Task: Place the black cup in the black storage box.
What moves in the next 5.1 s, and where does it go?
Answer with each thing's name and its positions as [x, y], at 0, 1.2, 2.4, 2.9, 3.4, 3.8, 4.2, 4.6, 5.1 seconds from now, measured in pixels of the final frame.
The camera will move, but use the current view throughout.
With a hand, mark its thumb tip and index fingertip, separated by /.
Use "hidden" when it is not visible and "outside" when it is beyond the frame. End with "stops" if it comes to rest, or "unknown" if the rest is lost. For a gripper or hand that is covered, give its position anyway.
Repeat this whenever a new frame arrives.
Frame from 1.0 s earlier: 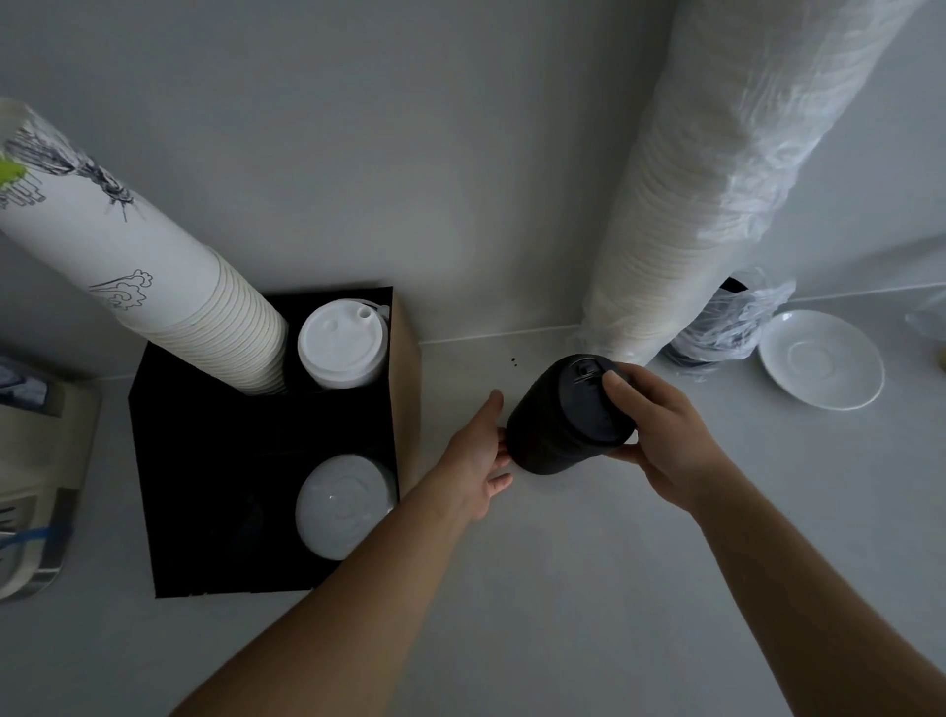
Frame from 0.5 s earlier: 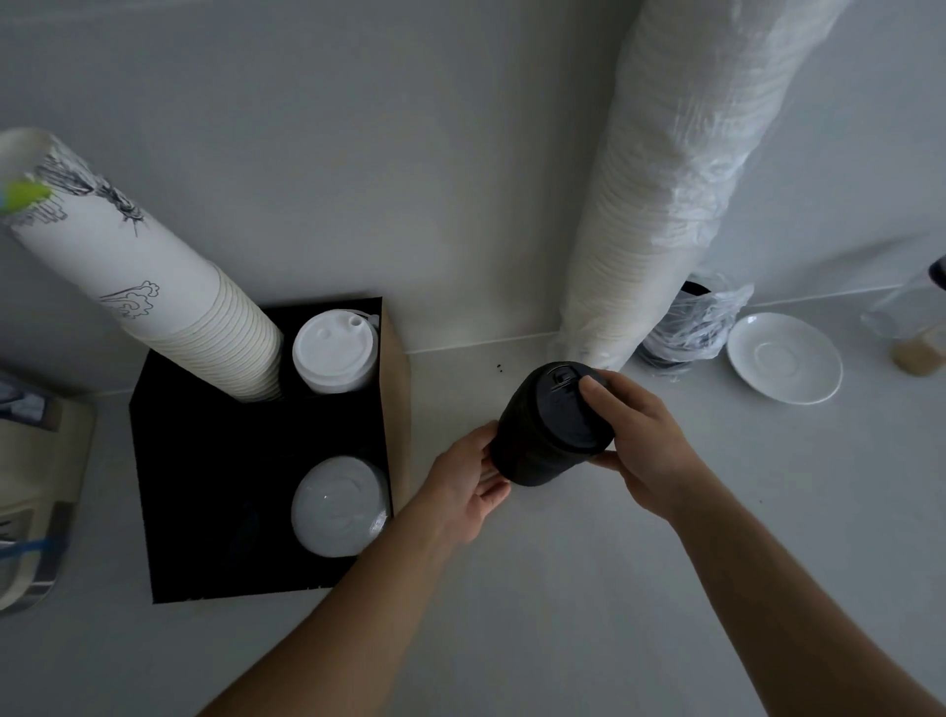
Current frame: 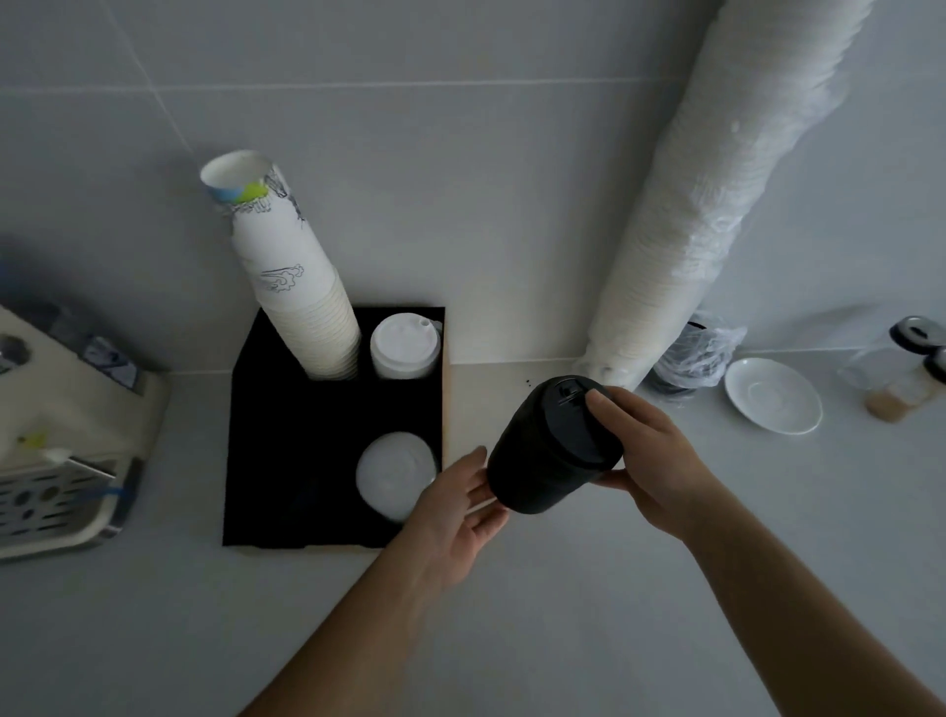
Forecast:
black lidded cup: [551, 444] [269, 489] [253, 464] [265, 462] [267, 458] [264, 455] [248, 457] stops
left hand: [487, 454]/[502, 471] [204, 524]/[250, 517] [204, 458]/[259, 460] [220, 451]/[268, 458] [215, 447]/[269, 454] [192, 467]/[231, 473] [223, 442]/[239, 433] [228, 440]/[239, 429] [196, 442]/[214, 442]
right hand: [589, 394]/[567, 390] [259, 431]/[247, 430] [238, 423]/[226, 420] [249, 421]/[248, 419] [255, 418]/[248, 415] [273, 409]/[279, 394] [244, 428]/[248, 418] [252, 430]/[266, 418] [287, 425]/[304, 404]

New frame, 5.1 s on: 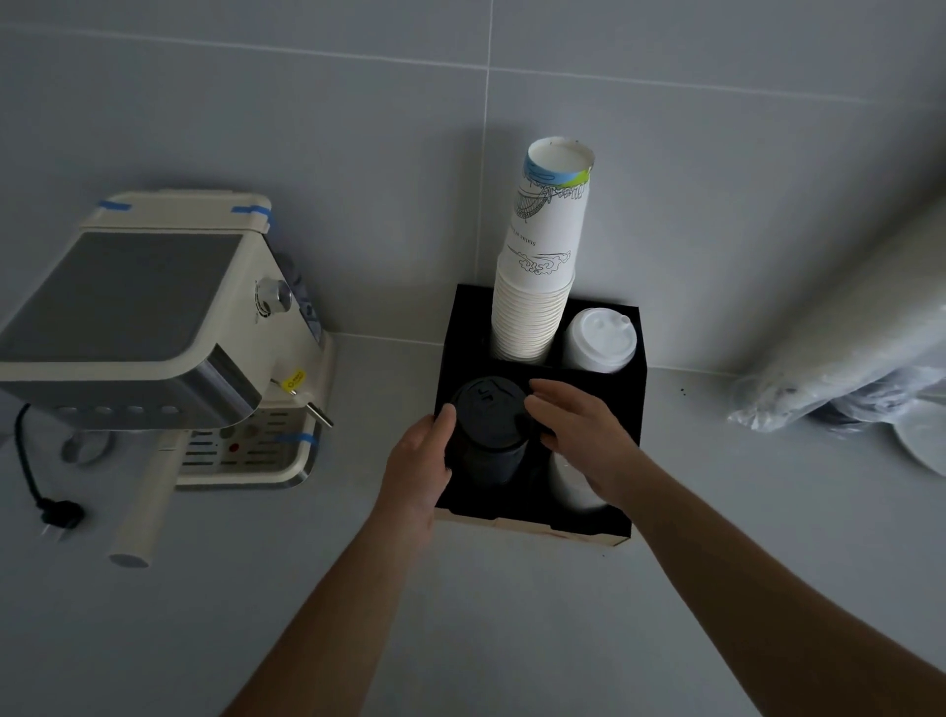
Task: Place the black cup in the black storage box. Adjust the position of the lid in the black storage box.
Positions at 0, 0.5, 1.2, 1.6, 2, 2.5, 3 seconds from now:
translucent plastic lid stack: [576, 482] [576, 482] [581, 460] [586, 459] [592, 460] [613, 453] [613, 453]
left hand: [453, 407]/[466, 409] [548, 503]/[541, 493] [570, 473]/[560, 452] [569, 469]/[557, 446] [577, 467]/[566, 446] [643, 446]/[598, 396] [610, 373]/[598, 348]
right hand: [528, 402]/[526, 384] [631, 468]/[636, 447] [589, 479]/[590, 448] [594, 481]/[597, 453] [600, 478]/[600, 452] [641, 387]/[644, 364] [599, 351]/[615, 311]

